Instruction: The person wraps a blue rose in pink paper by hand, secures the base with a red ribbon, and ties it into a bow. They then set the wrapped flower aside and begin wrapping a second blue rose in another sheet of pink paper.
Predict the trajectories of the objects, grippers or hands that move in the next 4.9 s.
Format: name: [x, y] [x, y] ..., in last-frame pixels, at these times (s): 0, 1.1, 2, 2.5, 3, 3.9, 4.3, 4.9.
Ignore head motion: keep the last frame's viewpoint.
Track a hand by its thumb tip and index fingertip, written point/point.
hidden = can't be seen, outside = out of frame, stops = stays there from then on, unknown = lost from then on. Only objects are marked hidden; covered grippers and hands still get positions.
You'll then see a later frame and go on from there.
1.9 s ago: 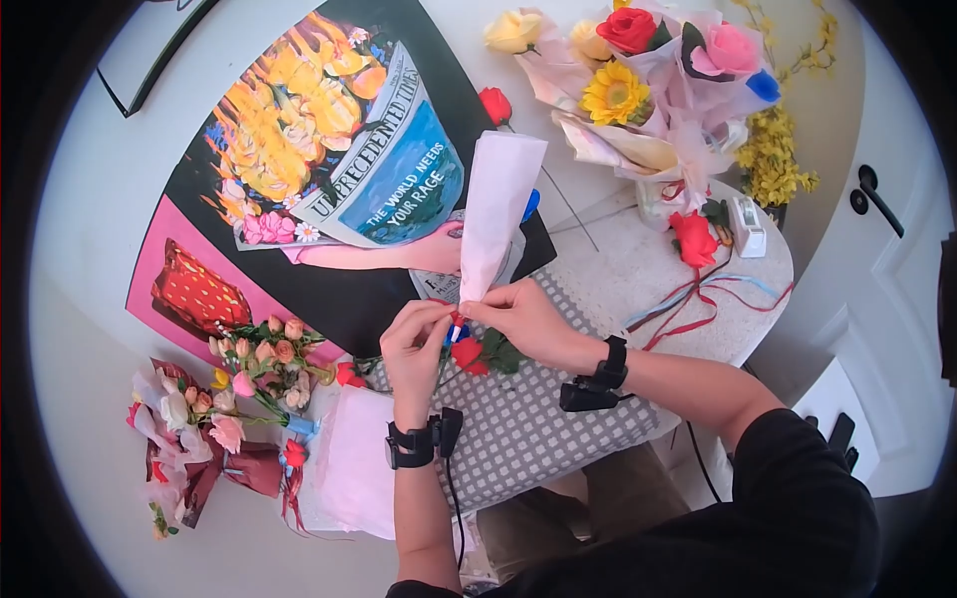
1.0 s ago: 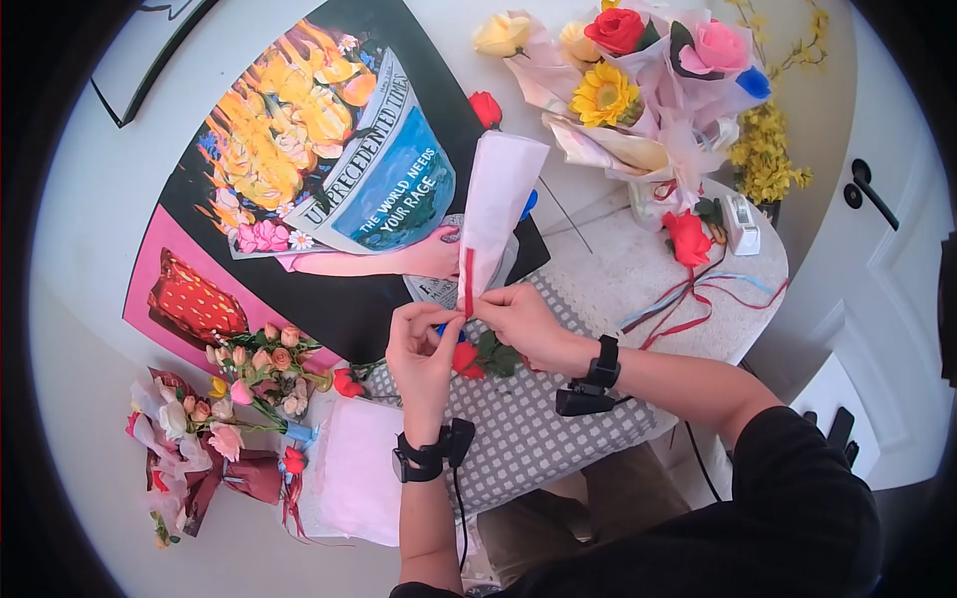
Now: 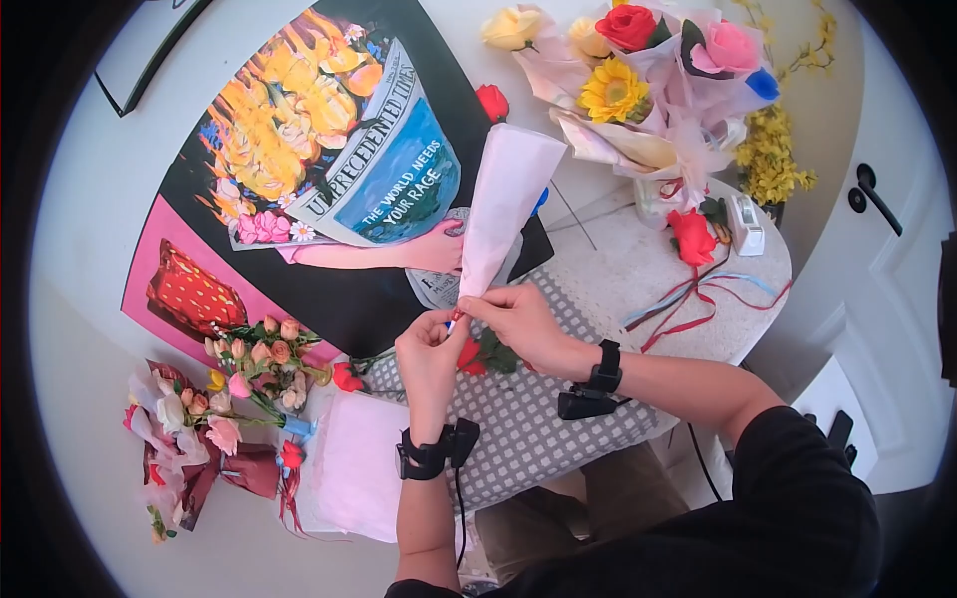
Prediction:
blue rose wrapped in pink paper: [504, 202] [475, 206] [504, 239] [450, 225] [454, 220] [453, 219] [431, 215] [422, 213]
red ribbon: [456, 315] [445, 317] [462, 321] [434, 322] [441, 337] [437, 340] [414, 343] [411, 330]
left hand: [462, 314]/[460, 320] [445, 314]/[446, 324] [459, 331]/[451, 339] [444, 338]/[440, 342] [447, 338]/[447, 343] [444, 339]/[451, 326] [433, 337]/[440, 330] [417, 340]/[421, 345]
right hand: [466, 300]/[461, 313] [463, 326]/[468, 327] [453, 309]/[457, 327] [457, 333]/[435, 326] [432, 327]/[433, 325] [418, 329]/[423, 315] [423, 346]/[415, 331] [433, 342]/[414, 325]

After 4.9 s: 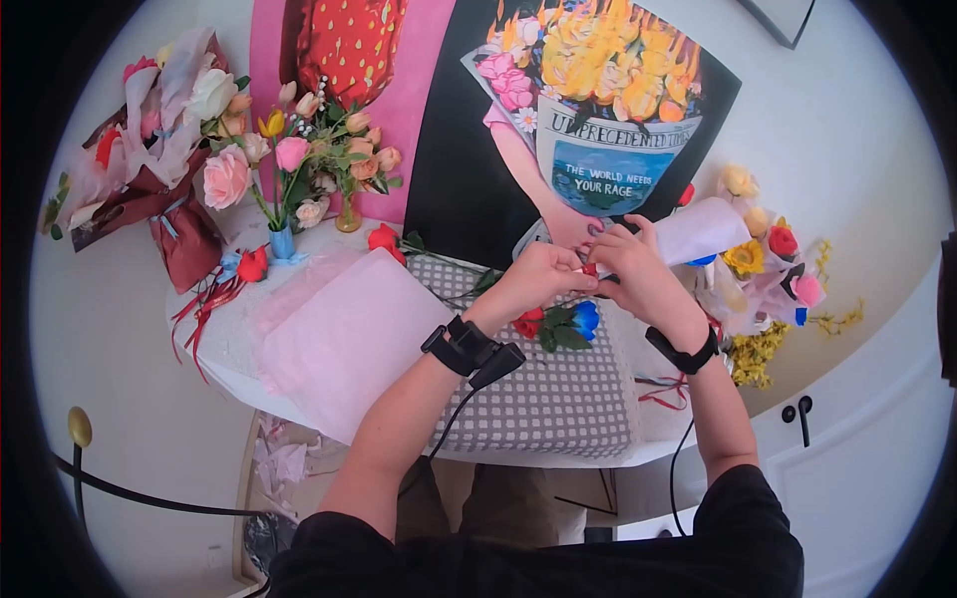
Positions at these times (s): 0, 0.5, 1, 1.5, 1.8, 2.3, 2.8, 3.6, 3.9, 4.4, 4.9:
blue rose wrapped in pink paper: [694, 233] [694, 242] [702, 241] [688, 243] [686, 236] [675, 229] [667, 247] [665, 250] [662, 249] [649, 315] [698, 227]
red ribbon: [589, 271] [603, 293] [603, 291] [602, 302] [600, 302] [602, 298] [596, 303] [599, 298] [595, 298] [614, 305] [618, 301]
left hand: [594, 281]/[583, 286] [600, 285]/[588, 288] [601, 294]/[587, 298] [603, 292]/[592, 297] [601, 290]/[591, 295] [598, 284]/[587, 289] [591, 289]/[578, 290] [590, 290]/[585, 289] [587, 285]/[583, 285] [601, 316]/[596, 315] [610, 282]/[612, 284]
right hand: [594, 291]/[594, 269] [620, 285]/[604, 277] [621, 287]/[608, 278] [624, 312]/[619, 298] [590, 305]/[580, 302] [610, 313]/[604, 309] [605, 328]/[601, 324] [613, 327]/[608, 326] [609, 328]/[606, 327] [630, 286]/[629, 282] [621, 297]/[632, 321]

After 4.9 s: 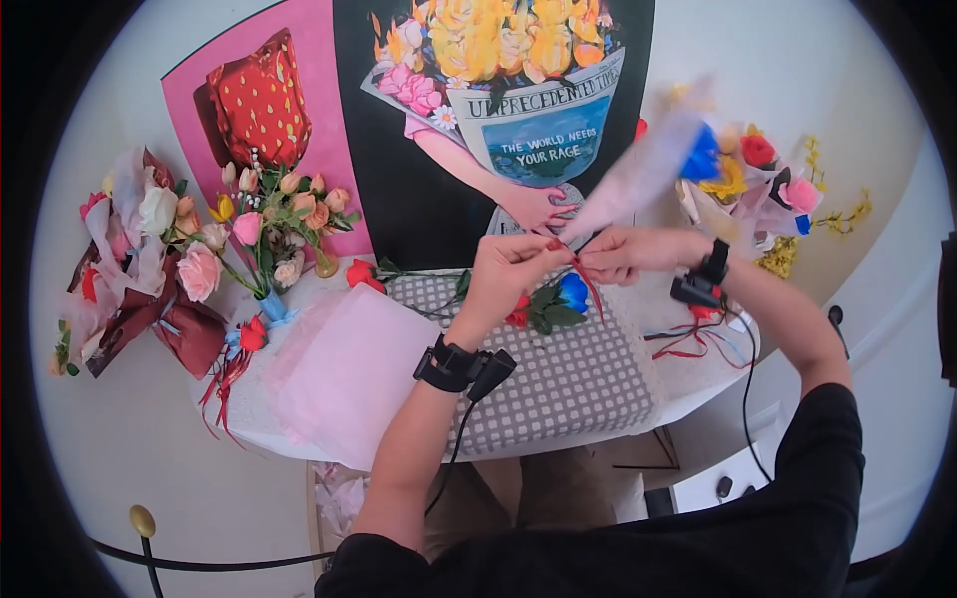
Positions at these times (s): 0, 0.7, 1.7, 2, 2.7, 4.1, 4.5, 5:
blue rose wrapped in pink paper: [643, 167] [630, 200] [620, 179] [608, 178] [685, 235] [651, 215] [656, 214] [631, 174]
red ribbon: [582, 272] [571, 271] [574, 264] [574, 263] [591, 292] [599, 287] [599, 287] [594, 273]
left hand: [563, 256]/[569, 256] [562, 260]/[561, 266] [566, 257]/[568, 262] [564, 257]/[566, 267] [590, 292]/[588, 286] [589, 274]/[590, 285] [588, 276]/[587, 287] [575, 263]/[581, 279]
right hand: [585, 266]/[606, 286] [594, 293]/[597, 295] [596, 288]/[603, 291] [595, 287]/[597, 300] [577, 260]/[592, 271] [595, 280]/[588, 280] [622, 268]/[612, 278] [616, 284]/[612, 289]

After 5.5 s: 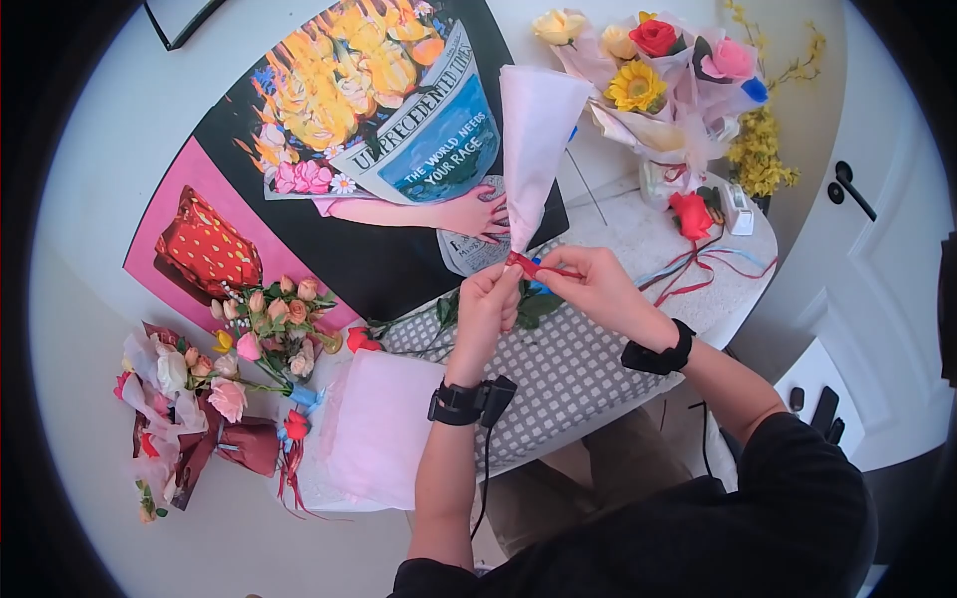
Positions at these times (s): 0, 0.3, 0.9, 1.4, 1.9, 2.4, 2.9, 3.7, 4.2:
blue rose wrapped in pink paper: [535, 147] [529, 137] [549, 160] [562, 182] [578, 184] [586, 183] [587, 182] [561, 198] [564, 210]
red ribbon: [525, 265] [530, 261] [530, 282] [544, 287] [528, 256] [527, 262] [533, 265] [560, 256] [562, 271]
left hand: [514, 266]/[522, 279] [512, 260]/[514, 253] [518, 265]/[527, 262] [537, 276]/[536, 261] [533, 268]/[537, 270] [526, 268]/[533, 272] [528, 268]/[535, 270] [550, 280]/[556, 276] [555, 284]/[564, 279]
right hand: [543, 274]/[543, 278] [547, 268]/[549, 275] [540, 274]/[538, 274] [548, 256]/[541, 266] [569, 255]/[558, 266] [569, 270]/[567, 283] [568, 272]/[566, 284] [558, 272]/[555, 280] [577, 271]/[560, 274]

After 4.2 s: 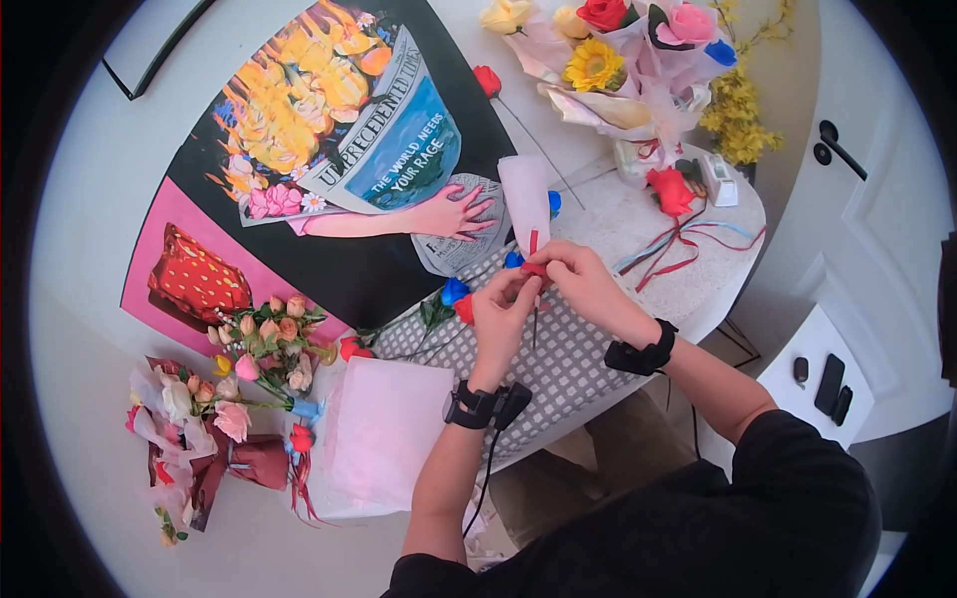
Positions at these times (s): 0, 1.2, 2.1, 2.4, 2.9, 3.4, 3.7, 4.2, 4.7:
blue rose wrapped in pink paper: [528, 202] [557, 218] [559, 222] stops
red ribbon: [532, 265] [521, 299] [523, 302] [525, 301] [540, 294] [539, 294] [541, 290] [545, 285] [558, 291]
left hand: [527, 278]/[536, 272] [537, 283]/[540, 275] stops
right hand: [547, 263]/[531, 267] [548, 287]/[548, 284] [554, 282]/[547, 280] [559, 282]/[559, 282] [571, 283]/[567, 279] [568, 291]/[563, 287] [571, 285]/[573, 285] [577, 288]/[575, 282] [576, 295]/[578, 288]

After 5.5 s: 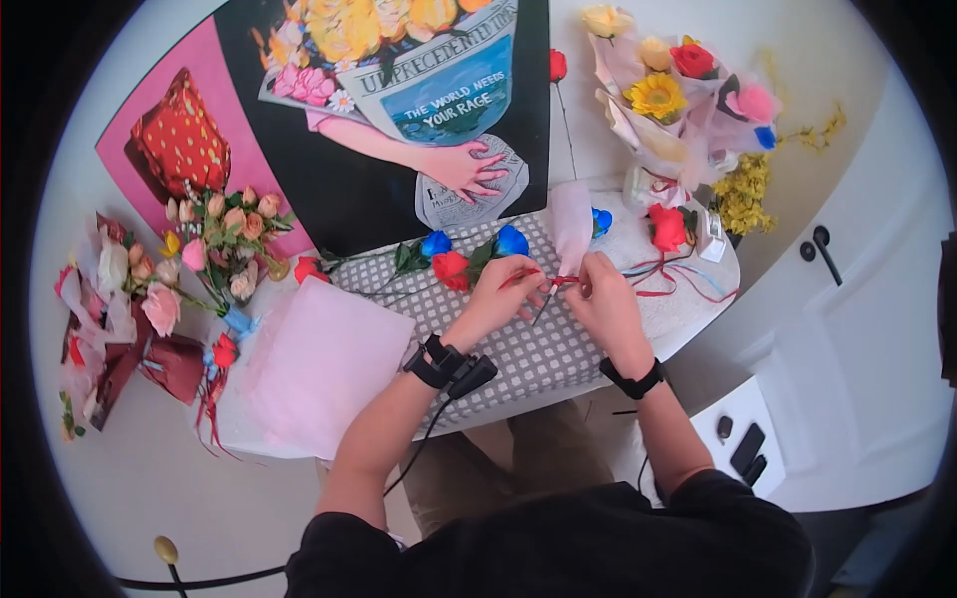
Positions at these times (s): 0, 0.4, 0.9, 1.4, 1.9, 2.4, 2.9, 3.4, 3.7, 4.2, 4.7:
blue rose wrapped in pink paper: [571, 224] [554, 226] [560, 232] [571, 232] [578, 234] [571, 232] [569, 229] [570, 233] [563, 235] [550, 236] [544, 237]
red ribbon: [558, 281] [546, 280] [544, 280] [555, 277] [537, 283] [550, 287] [557, 285] [564, 284] [565, 290] [569, 282] [563, 292]
left hand: [541, 274]/[543, 275] [541, 276]/[544, 278] [532, 274]/[535, 273] [539, 275]/[541, 274] [551, 293]/[554, 291] [548, 275]/[549, 279] [564, 298]/[567, 300] [555, 291]/[553, 301] stops
right hand: [577, 285]/[585, 275] [559, 292]/[557, 279] [568, 287]/[573, 301] [580, 281]/[578, 294] [574, 295]/[576, 304] [576, 295]/[575, 294] [563, 285]/[572, 281] [568, 295]/[565, 287] [572, 288]/[568, 293] [562, 294]/[564, 293] [562, 295]/[562, 296]

